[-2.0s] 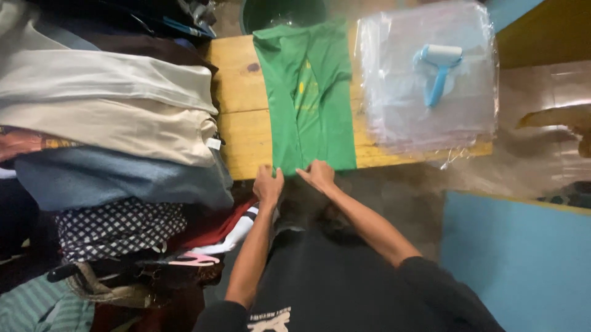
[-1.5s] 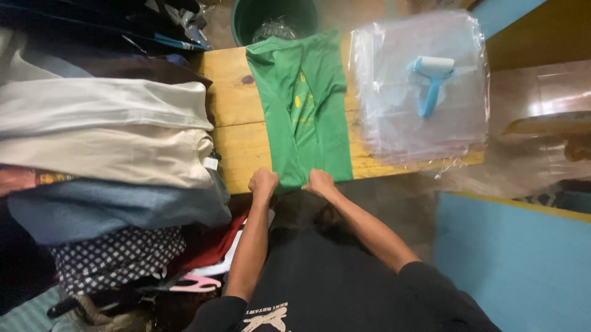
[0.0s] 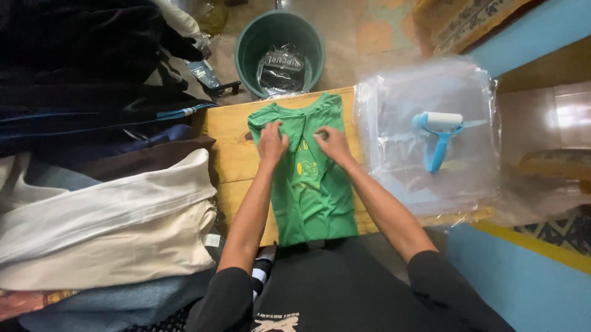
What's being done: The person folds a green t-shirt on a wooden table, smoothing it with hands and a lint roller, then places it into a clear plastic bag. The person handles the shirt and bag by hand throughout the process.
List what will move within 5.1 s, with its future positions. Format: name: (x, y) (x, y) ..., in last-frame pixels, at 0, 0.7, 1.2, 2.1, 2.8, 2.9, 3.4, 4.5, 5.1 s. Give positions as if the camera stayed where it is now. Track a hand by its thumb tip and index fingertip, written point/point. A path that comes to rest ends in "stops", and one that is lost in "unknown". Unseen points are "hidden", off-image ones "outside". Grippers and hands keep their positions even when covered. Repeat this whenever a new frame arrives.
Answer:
left hand: (283, 137)/(282, 124) (255, 145)/(262, 136) (272, 128)/(268, 107) (270, 119)/(267, 117) (269, 120)/(260, 104) (275, 136)/(268, 117) (264, 122)/(264, 104) (273, 128)/(264, 114) (281, 246)/(279, 239)
right hand: (313, 135)/(314, 131) (286, 128)/(293, 126) (297, 134)/(302, 131) (312, 136)/(319, 133) (313, 154)/(328, 151) (313, 138)/(327, 142) (331, 139)/(345, 117) (294, 217)/(304, 226) (305, 245)/(309, 242)

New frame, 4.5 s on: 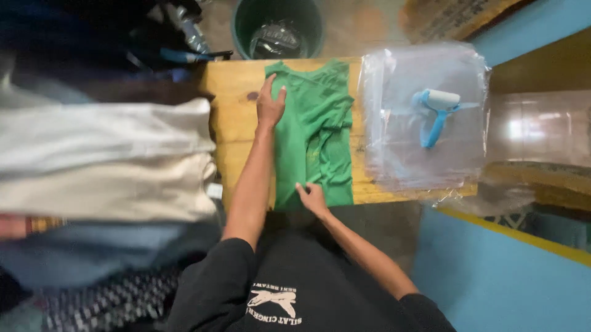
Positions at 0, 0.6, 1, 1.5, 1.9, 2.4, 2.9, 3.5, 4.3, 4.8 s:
green t-shirt: (312, 136) (318, 147) (319, 147) (319, 149) (318, 151) (318, 142) (317, 139) (311, 130) (317, 131) (315, 135)
left hand: (285, 88)/(276, 73) (283, 213)/(280, 206) (284, 224)/(280, 216) (291, 220)/(282, 216) (290, 228)/(279, 223) (282, 154)/(274, 151) (277, 84)/(266, 84) (276, 63)/(262, 56) (306, 93)/(290, 74) (316, 135)/(300, 111)
right hand: (296, 185)/(306, 195) (305, 214)/(308, 213) (313, 227)/(316, 219) (312, 220)/(319, 216) (315, 222)/(318, 219) (312, 177)/(315, 179) (311, 177)/(316, 179) (326, 158)/(326, 158) (328, 104)/(345, 87) (340, 93)/(341, 82)

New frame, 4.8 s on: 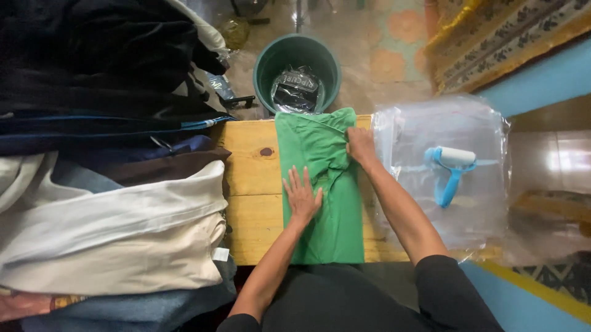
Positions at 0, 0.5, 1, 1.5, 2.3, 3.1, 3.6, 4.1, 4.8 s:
left hand: (322, 189)/(306, 167) (325, 160)/(295, 139) (309, 154)/(290, 143) (299, 157)/(295, 156) (306, 171)/(305, 174) (293, 170)/(288, 173) (292, 170)/(288, 173) (301, 132)/(303, 126) (314, 176)/(311, 157)
right hand: (348, 144)/(349, 134) (309, 120)/(304, 114) (315, 123)/(309, 115) (310, 123)/(308, 119) (296, 123)/(300, 121) (285, 127)/(285, 124) (285, 128)/(285, 123) (305, 175)/(304, 167) (338, 200)/(345, 185)

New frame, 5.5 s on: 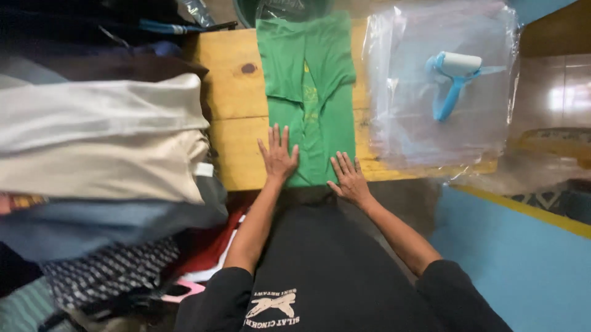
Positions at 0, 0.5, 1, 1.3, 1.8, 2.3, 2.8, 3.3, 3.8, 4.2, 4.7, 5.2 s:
green t-shirt: (309, 101) (309, 101) (312, 118) (312, 134) (310, 102) (316, 102) (310, 112) (310, 109) (307, 102) (306, 99) (308, 101) (306, 92)
left hand: (298, 147)/(287, 128) (282, 209)/(275, 200) (290, 197)/(285, 196) (292, 213)/(286, 205) (266, 124)/(279, 126) (293, 127)/(285, 132) (269, 111)/(274, 100) (274, 68)/(266, 69) (272, 44)/(265, 53) (262, 40)/(264, 44) (259, 48)/(256, 51) (271, 106)/(255, 94)
right hand: (325, 182)/(330, 158) (353, 201)/(360, 189) (339, 202)/(348, 202) (348, 213)/(355, 201) (350, 121)/(342, 119) (346, 119)/(354, 121) (356, 117)/(355, 112) (351, 64)/(350, 74) (334, 46)/(336, 63) (344, 32)/(335, 37) (345, 43)/(352, 54) (332, 121)/(347, 99)

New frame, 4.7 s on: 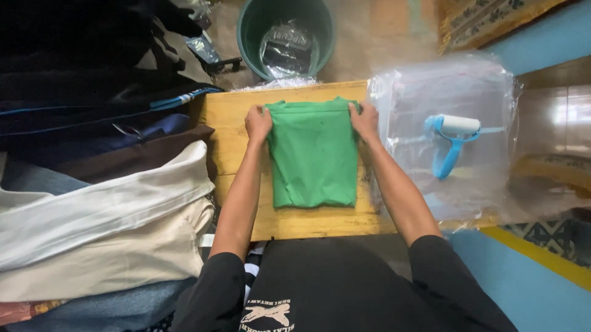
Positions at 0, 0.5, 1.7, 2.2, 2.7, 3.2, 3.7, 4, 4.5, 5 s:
left hand: (267, 109)/(264, 109) (278, 166)/(262, 154) (271, 206)/(264, 200) (280, 190)/(263, 178) (287, 149)/(272, 130) (288, 132)/(285, 112) (307, 164)/(297, 144) (308, 174)/(295, 150) (306, 202)/(292, 179) (303, 195)/(298, 181)
right hand: (349, 104)/(356, 112) (338, 182)/(351, 163) (355, 207)/(358, 209) (328, 189)/(328, 178) (330, 146)/(342, 126) (316, 134)/(327, 111) (317, 165)/(327, 143) (318, 172)/(328, 147) (325, 203)/(335, 180) (416, 179)/(439, 172)

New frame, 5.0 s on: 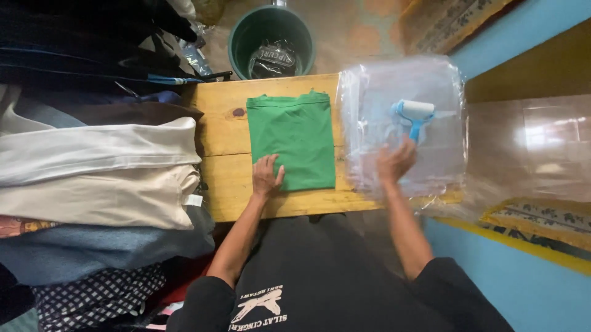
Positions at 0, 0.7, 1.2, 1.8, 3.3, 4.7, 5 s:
green t-shirt: (292, 142) (292, 142) (292, 142) (292, 142) (292, 142) (278, 16) (290, 96)
blue and white lint roller: (415, 122) (391, 115) (285, 166) (253, 160) (211, 113) stops
left hand: (283, 167)/(279, 154) (314, 150)/(315, 142) (282, 163)/(279, 167) (253, 151)/(246, 159) (227, 161)/(225, 158) (207, 11)/(220, 2) (244, 109)/(251, 109)
right hand: (385, 146)/(404, 135) (385, 137)/(393, 137) (317, 195)/(315, 175) (314, 179)/(317, 173) (263, 194)/(251, 194) (330, 13)/(331, 5) (335, 119)/(332, 114)

